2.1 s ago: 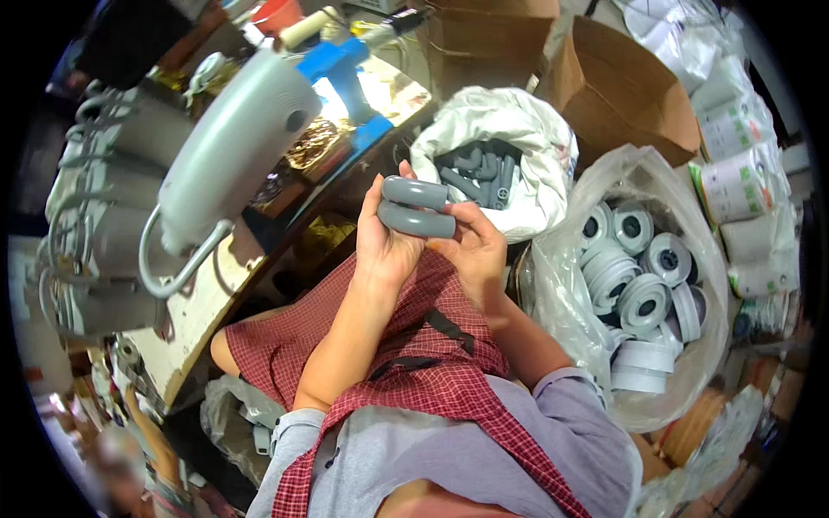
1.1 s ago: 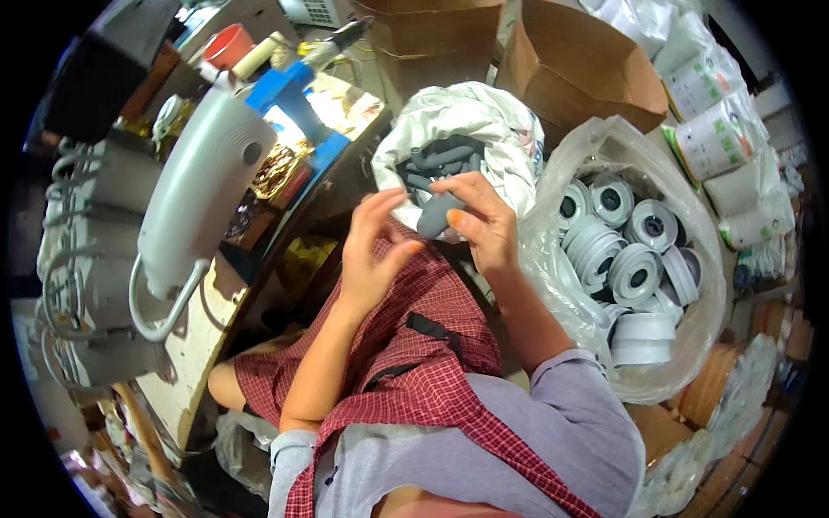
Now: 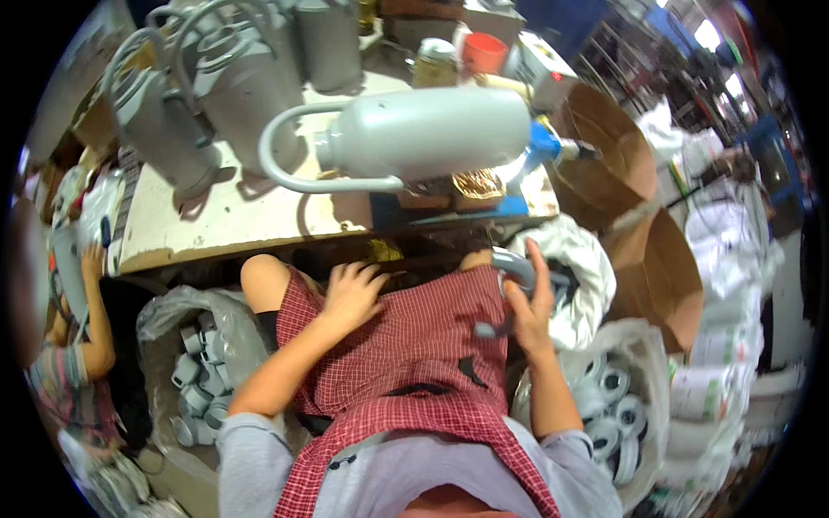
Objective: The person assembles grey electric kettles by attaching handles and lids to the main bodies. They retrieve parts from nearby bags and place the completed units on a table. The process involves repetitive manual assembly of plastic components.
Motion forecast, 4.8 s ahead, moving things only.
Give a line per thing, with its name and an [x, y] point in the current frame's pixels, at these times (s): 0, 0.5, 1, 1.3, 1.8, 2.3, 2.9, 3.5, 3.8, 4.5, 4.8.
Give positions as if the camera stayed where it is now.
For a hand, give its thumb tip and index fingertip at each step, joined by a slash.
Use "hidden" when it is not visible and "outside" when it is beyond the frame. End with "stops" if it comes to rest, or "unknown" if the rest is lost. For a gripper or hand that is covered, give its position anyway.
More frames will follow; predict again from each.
grey kettle body with loop handle: [427, 133] [427, 133] [415, 144] [420, 148] [424, 150] [422, 145] [333, 181] [295, 242] [293, 264] [281, 261] [285, 254]
dark grey curved handle: [516, 278] [424, 87] [404, 90] [402, 90] [406, 93] [403, 89] [302, 109] [218, 180] [206, 205] [187, 206] [192, 192]
left hand: [381, 303]/[387, 273] [283, 247]/[276, 237] [343, 167]/[321, 133] [341, 167]/[324, 138] [342, 167]/[326, 138] [338, 151]/[334, 133] [203, 212]/[214, 193] [183, 286]/[191, 263] [183, 300]/[189, 277] [172, 308]/[180, 288] [174, 310]/[181, 290]
right hand: [510, 284]/[528, 244] [418, 98]/[410, 77] [402, 104]/[390, 86] [402, 104]/[388, 87] [410, 106]/[391, 90] [395, 109]/[393, 91] [399, 98]/[400, 79] [487, 183]/[485, 175] [500, 180]/[497, 173] [386, 122]/[388, 110] [385, 119]/[386, 112]

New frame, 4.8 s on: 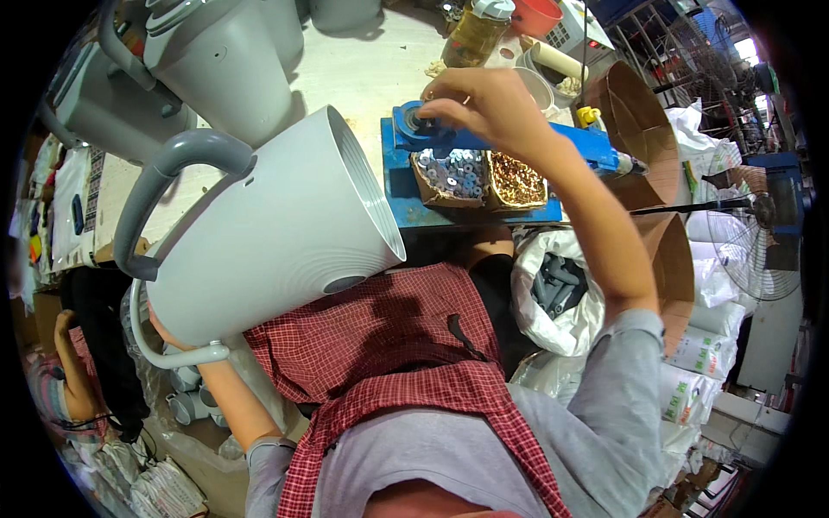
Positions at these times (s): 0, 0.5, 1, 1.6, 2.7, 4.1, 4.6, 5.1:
grey kettle body with loop handle: [275, 233] [274, 236] [291, 223] [345, 175] [343, 163] [232, 134] [261, 249] [363, 268]
dark grey curved handle: [162, 166] [172, 163] [210, 153] [305, 96] [321, 65] [160, 47] [151, 170] [258, 167]
round light grey base lid: hidden hidden hidden hidden hidden [559, 391] [640, 378] [506, 236]
left hand: [155, 311]/[160, 285] [150, 313]/[157, 285] [151, 296]/[161, 267] [167, 233]/[179, 205] [177, 202]/[186, 174] [139, 226]/[153, 204] [165, 324]/[165, 299] [204, 300]/[221, 275]
right hand: [428, 107]/[430, 93] [461, 185]/[462, 182] [456, 105]/[453, 91] [486, 162]/[492, 143] [423, 79]/[407, 42] [545, 392]/[563, 400] [632, 385]/[652, 382] [508, 356]/[559, 291]

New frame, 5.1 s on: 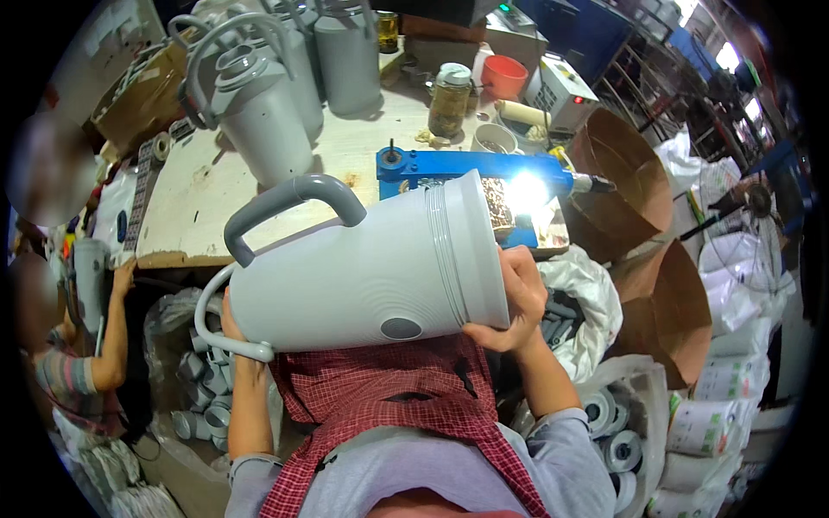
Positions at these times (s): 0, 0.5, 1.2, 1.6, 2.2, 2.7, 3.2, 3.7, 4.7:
grey kettle body with loop handle: [356, 278] [291, 349] [233, 277] [250, 289] [176, 269] [162, 198] stops
grey kettle body with loop handle: [266, 126] [266, 126] [266, 126] [266, 126] [266, 126] [260, 140] [350, 311] stops
dark grey curved handle: [282, 197] [353, 395] [155, 228] [180, 233] [193, 221] [199, 151] [182, 154] stops
round light grey base lid: [477, 253] [415, 279] [343, 208] [355, 220] [292, 230] [206, 242] [204, 218] stops
left hand: [227, 291]/[244, 277] [137, 392]/[152, 365] [133, 330]/[143, 317] [142, 331]/[152, 319] [70, 295]/[75, 292] [95, 146]/[90, 141] [264, 251]/[272, 231] [282, 243]/[279, 258] [266, 252]/[272, 262]
right hand: [463, 323]/[488, 248] [383, 251]/[375, 263] [270, 183]/[270, 154] [299, 142]/[261, 144] [243, 202]/[254, 197] [261, 41]/[258, 34] [359, 209]/[363, 179] [494, 212]/[496, 207] [493, 217]/[495, 209]

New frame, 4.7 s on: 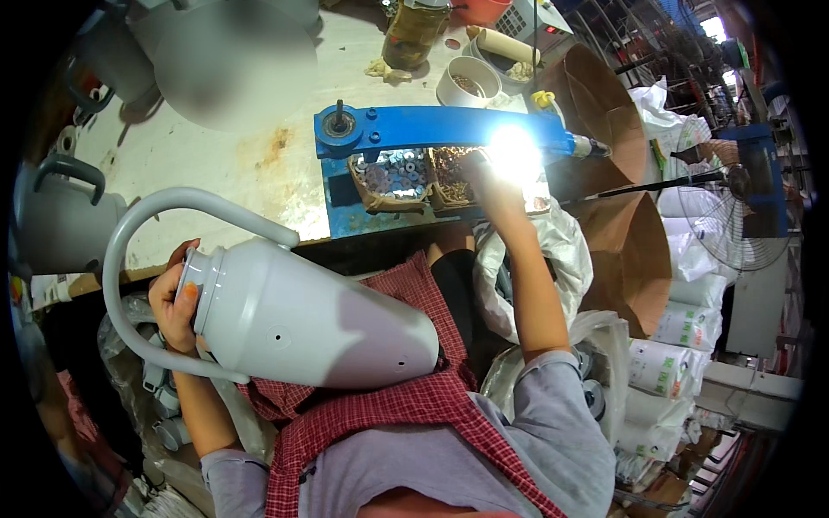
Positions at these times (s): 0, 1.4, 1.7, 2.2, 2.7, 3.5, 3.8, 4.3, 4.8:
grey kettle body with loop handle: [311, 321] [287, 330] [265, 326] [237, 249] [276, 170] [401, 128] [409, 129] [372, 140] [372, 126]
dark grey curved handle: hidden hidden hidden hidden hidden hidden hidden [526, 261] [574, 266]
left hand: [189, 287]/[201, 285] [153, 330]/[168, 335] [122, 355]/[136, 343] [119, 353]/[121, 330] [120, 264]/[136, 236] [251, 159]/[270, 144] [252, 155]/[269, 148] [199, 150]/[223, 137] [203, 150]/[228, 138]
right hand: [469, 177]/[471, 167] [420, 171]/[417, 163] [421, 175]/[418, 168] [373, 106]/[357, 90] [433, 169]/[435, 140] [550, 157]/[551, 143] [555, 159]/[556, 144] [523, 271]/[533, 257] [564, 281]/[575, 261]

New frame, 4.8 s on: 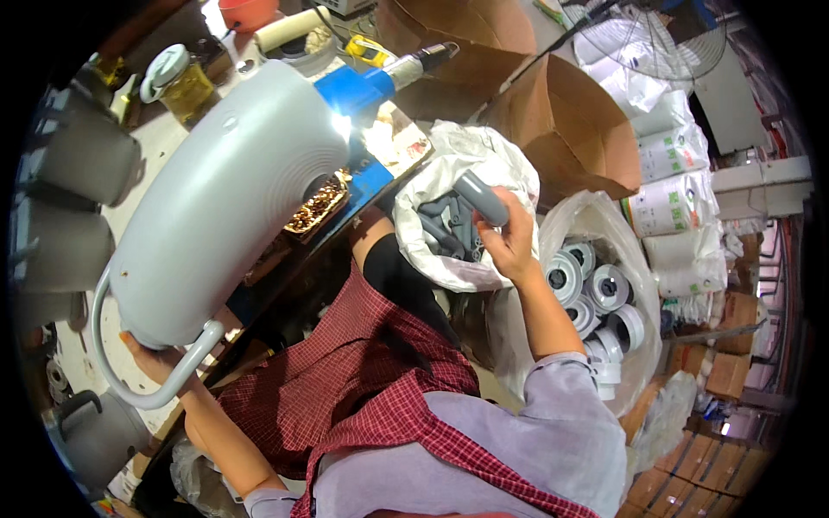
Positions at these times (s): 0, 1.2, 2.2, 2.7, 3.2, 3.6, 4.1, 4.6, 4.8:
grey kettle body with loop handle: [223, 201] [157, 284] [161, 277] [180, 307] [190, 363] [213, 386] [200, 382] [197, 387] [201, 378]
dark grey curved handle: [482, 201] [122, 245] [132, 233] [98, 271] [100, 366] [125, 411] [108, 433] [108, 411] [116, 397]
small brass rivet: hidden hidden hidden hidden hidden [135, 243] [136, 269] stops
left hand: [122, 334]/[133, 307] [166, 314]/[168, 290] [166, 308]/[166, 287] [127, 415]/[134, 395] [161, 474]/[156, 450] [173, 478]/[165, 458] [175, 485]/[167, 467] [178, 493]/[170, 475] [177, 491]/[169, 471]
right hand: [481, 222]/[479, 195] [142, 259]/[112, 243] [151, 257]/[127, 230] [229, 233]/[205, 226] [320, 175]/[325, 167] [151, 240]/[151, 231] [138, 268]/[145, 253] [286, 221]/[287, 218] [275, 231]/[267, 224]

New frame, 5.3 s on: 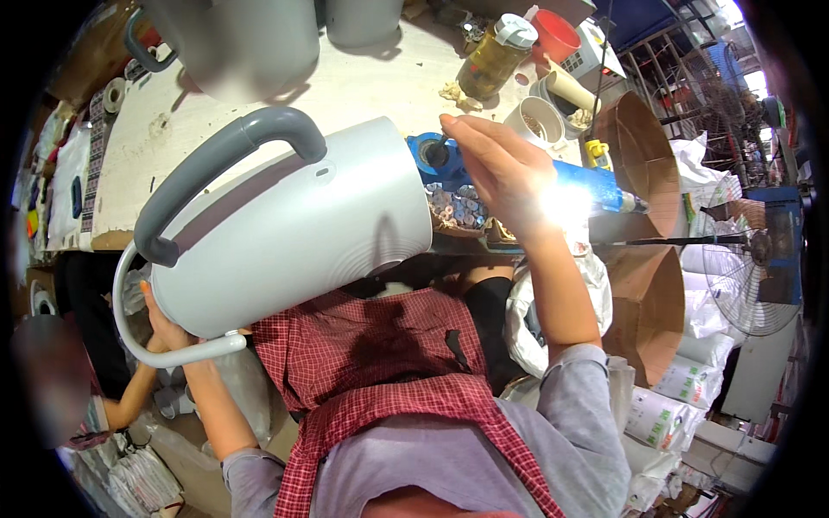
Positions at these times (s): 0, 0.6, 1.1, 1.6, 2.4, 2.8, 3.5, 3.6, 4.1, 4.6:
grey kettle body with loop handle: [291, 233] [369, 187] [358, 183] [355, 182] [311, 181] [241, 150] [312, 278] [351, 319] [250, 348] [92, 243]
dark grey curved handle: [218, 153] [337, 94] [332, 84] [313, 90] [278, 73] [127, 51] [219, 205] [230, 261] [138, 299] [88, 185]
round light grey base lid: hidden hidden hidden hidden [595, 412] [592, 418] [594, 432] [591, 444] [418, 323] [200, 167]
left hand: [146, 281]/[171, 262] [177, 211]/[209, 198] [176, 200]/[213, 203] [177, 194]/[210, 196] [211, 166]/[232, 161] [172, 193]/[188, 179] [182, 322]/[187, 300] [184, 324]/[195, 301] [141, 376]/[153, 351] unknown
right hand: [465, 146]/[451, 121] [507, 181]/[516, 167] [473, 120]/[475, 56] [451, 123]/[448, 75] [400, 112]/[402, 79] [576, 381]/[592, 376] [501, 380]/[559, 318] [479, 381]/[540, 320] [407, 398]/[430, 312] outside

